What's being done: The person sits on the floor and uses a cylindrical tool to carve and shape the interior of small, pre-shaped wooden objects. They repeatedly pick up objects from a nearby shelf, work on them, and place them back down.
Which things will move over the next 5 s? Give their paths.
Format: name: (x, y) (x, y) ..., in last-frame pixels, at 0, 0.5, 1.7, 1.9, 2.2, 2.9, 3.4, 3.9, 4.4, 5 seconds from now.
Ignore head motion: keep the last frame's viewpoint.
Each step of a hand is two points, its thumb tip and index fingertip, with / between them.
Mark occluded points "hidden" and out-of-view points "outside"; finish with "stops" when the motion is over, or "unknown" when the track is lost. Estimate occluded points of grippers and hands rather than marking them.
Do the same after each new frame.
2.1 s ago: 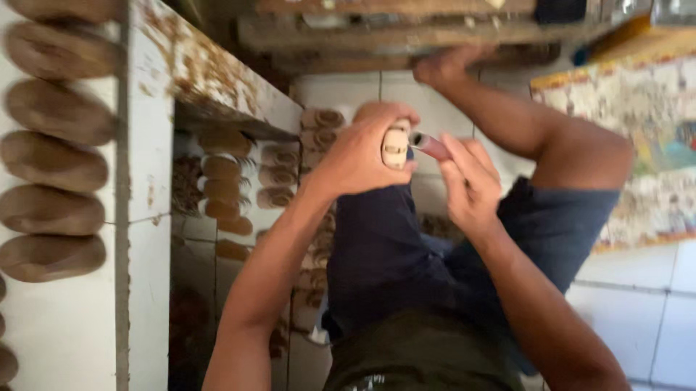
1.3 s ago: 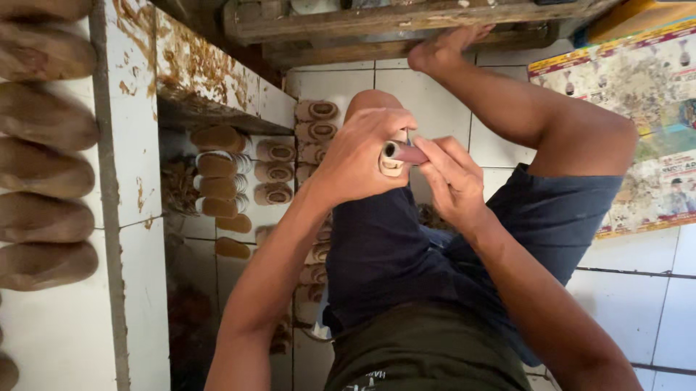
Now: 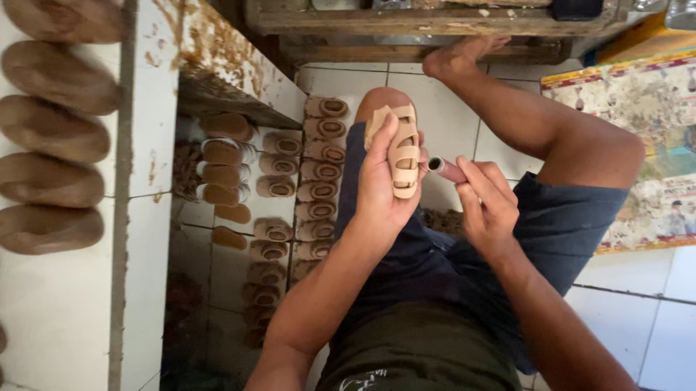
reddish metal tube tool: (450, 172) (426, 189) (441, 149) (391, 153) (409, 159) (425, 141) (409, 137) (443, 126) (407, 120) (437, 116)
small beige sandal on wooden last: (400, 150) (416, 150) (370, 125) (372, 119) (372, 122) (378, 125) (387, 122) stops
left hand: (390, 119)/(406, 123) (393, 120)/(413, 123) (374, 103)/(358, 85) (379, 103)/(361, 80) (380, 105)/(366, 83) (387, 108)/(376, 84) (390, 107)/(380, 85) (391, 114)/(378, 87) stops
right hand: (459, 180)/(457, 158) (449, 190)/(452, 171) (452, 166)/(446, 143) (413, 164)/(408, 143) (428, 168)/(425, 147) (437, 151)/(433, 127) (433, 153)/(427, 132) (447, 140)/(442, 118) (440, 137)/(439, 117) (447, 127)/(443, 106)

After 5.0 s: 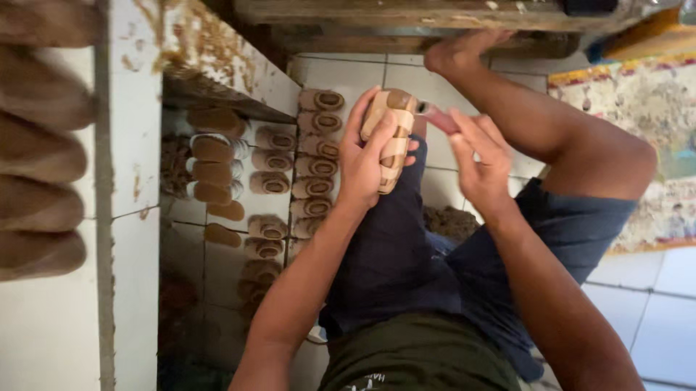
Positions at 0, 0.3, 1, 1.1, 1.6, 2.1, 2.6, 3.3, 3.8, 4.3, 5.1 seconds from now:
reddish metal tube tool: (440, 119) (460, 126) (397, 198) (447, 169) hidden hidden hidden (405, 161) (403, 160) (418, 178) (439, 152)
small beige sandal on wooden last: (391, 138) (390, 140) (299, 175) (269, 188) hidden hidden hidden (259, 209) stops
small beige sandal on wooden last: (268, 227) (268, 227) (268, 227) (268, 227) (271, 232) (274, 238) (277, 243) (390, 133) (392, 136) stops
left hand: (390, 119)/(380, 90) (388, 122)/(377, 89) (331, 184)/(308, 160) (288, 182)/(296, 180) (289, 209)/(280, 207) (281, 204)/(276, 202) (263, 232)/(268, 225) (391, 111)/(387, 83) (396, 114)/(395, 88) (396, 118)/(393, 90) (387, 110)/(398, 99)
right hand: (450, 131)/(447, 109) (461, 145)/(457, 123) (386, 183)/(388, 151) (410, 156)/(424, 121) (387, 73)/(394, 45) (389, 70)/(391, 47) (401, 54)/(399, 34) (435, 185)/(430, 160) (429, 174)/(426, 151) (434, 182)/(427, 158) (443, 160)/(442, 137)

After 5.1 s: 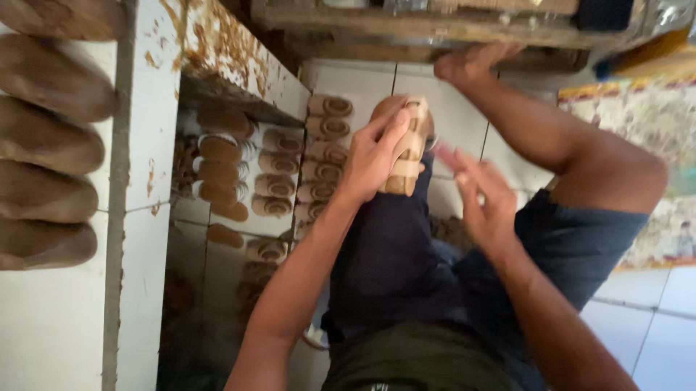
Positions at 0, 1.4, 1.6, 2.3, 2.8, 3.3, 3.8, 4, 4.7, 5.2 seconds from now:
reddish metal tube tool: (452, 161) (478, 138) (429, 143) (449, 155) (455, 128) (422, 147) (449, 139) (420, 157) (457, 155) (443, 160)
small beige sandal on wooden last: (406, 147) (410, 163) (406, 167) (404, 163) (420, 132) (431, 134) (411, 136) (424, 140) (425, 161) (426, 170)
left hand: (403, 118)/(413, 108) (420, 176)/(415, 105) (422, 170)/(430, 115) (416, 176)/(426, 120) (429, 166)/(432, 106) (429, 163)/(440, 111) (424, 166)/(431, 111) (427, 173)/(434, 115) (427, 172)/(437, 119) (425, 179)/(436, 127)
right hand: (456, 168)/(456, 146) (480, 161)/(481, 135) (446, 167)/(445, 141) (455, 168)/(454, 144) (466, 150)/(465, 124) (453, 162)/(454, 139) (463, 153)/(463, 131) (446, 168)/(448, 145) (467, 162)/(468, 137) (455, 171)/(454, 149)

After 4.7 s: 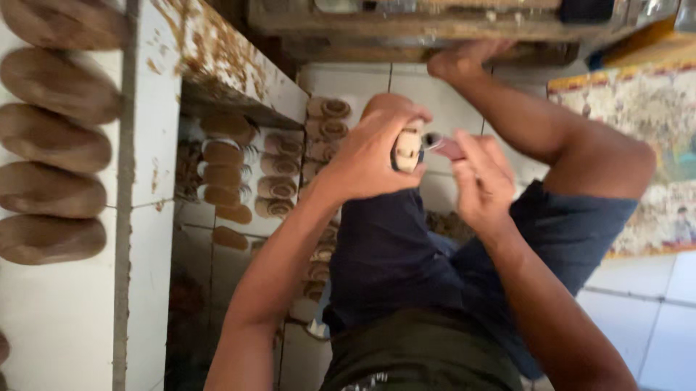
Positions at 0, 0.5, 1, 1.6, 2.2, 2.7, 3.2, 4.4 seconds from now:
reddish metal tube tool: (448, 148) (434, 153) (438, 159) (472, 105) (444, 197) (443, 192) (473, 181) (398, 178)
small beige sandal on wooden last: (408, 150) (406, 158) (402, 153) (407, 165) (401, 155) (404, 155) (385, 141) (393, 143)
left hand: (419, 165)/(426, 113) (417, 172)/(425, 121) (418, 168)/(426, 118) (394, 131)/(408, 118) (393, 125)/(381, 107) (398, 123)/(391, 96) (371, 117)/(361, 93) (389, 117)/(380, 97)
right hand: (457, 155)/(457, 130) (447, 164)/(445, 142) (448, 168)/(447, 147) (477, 136)/(479, 106) (456, 196)/(456, 177) (450, 194)/(448, 174) (478, 183)/(478, 164) (427, 186)/(423, 165)

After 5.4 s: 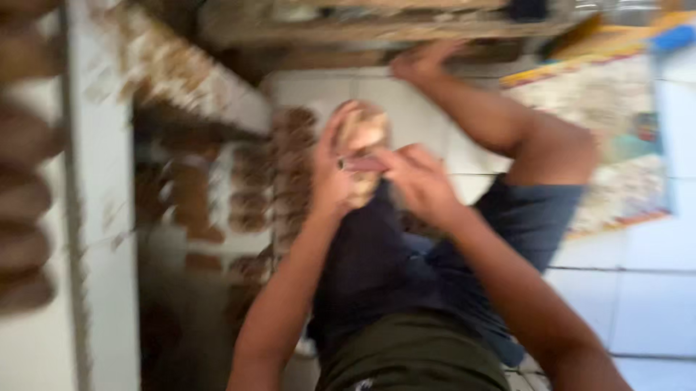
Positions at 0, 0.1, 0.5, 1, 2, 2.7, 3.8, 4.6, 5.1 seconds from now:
reddish metal tube tool: (364, 164) (388, 153) (399, 141) (415, 128) (426, 145) (444, 247) (561, 266) (566, 171) (584, 109)
small beige sandal on wooden last: (364, 147) (366, 155) (368, 171) (358, 152) (381, 195) (397, 189) (632, 244) (411, 95) (415, 100)
left hand: (361, 132)/(354, 106) (362, 132)/(355, 105) (355, 131)/(358, 109) (349, 127)/(349, 106) (386, 159)/(377, 119) (342, 138)/(394, 147) (581, 220)/(593, 188) (387, 60)/(401, 37) (398, 88)/(399, 64)
right hand: (395, 176)/(389, 156) (405, 167)/(398, 148) (417, 160)/(417, 136) (420, 146)/(414, 127) (429, 169)/(427, 182) (429, 216)/(445, 202) (568, 263)/(633, 260) (548, 177)/(531, 168) (571, 124)/(545, 117)

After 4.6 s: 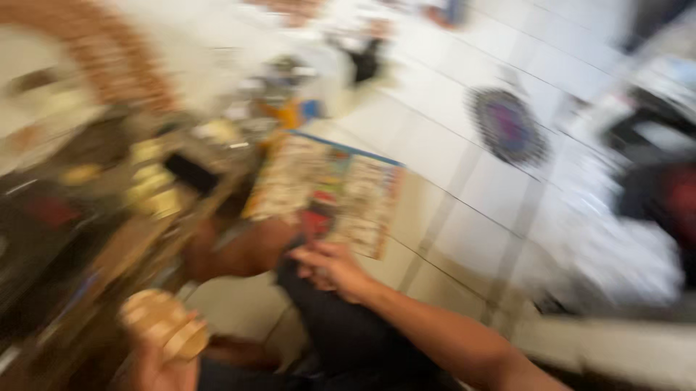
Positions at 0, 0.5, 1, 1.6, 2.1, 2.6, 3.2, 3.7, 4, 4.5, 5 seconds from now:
reddish metal tube tool: (309, 239) (278, 207) (277, 213) hidden hidden hidden (288, 256) (219, 324) (188, 378) (204, 348) (206, 342)
small beige sandal on wooden last: (165, 324) (167, 327) outside outside hidden hidden hidden outside outside outside hidden
small beige sandal on wooden last: hidden hidden hidden hidden hidden hidden outside (184, 360) (190, 358) (204, 351) (186, 374)
left hand: (138, 317)/(141, 291) (161, 325)/(153, 307) outside/(94, 386) outside outside outside outside (145, 369)/(139, 353) (157, 368)/(141, 353) (167, 361)/(155, 349) (157, 364)/(152, 341)
right hand: (304, 253)/(296, 257) (281, 220)/(272, 228) (277, 224)/(268, 233) (253, 246)/(255, 248) unknown

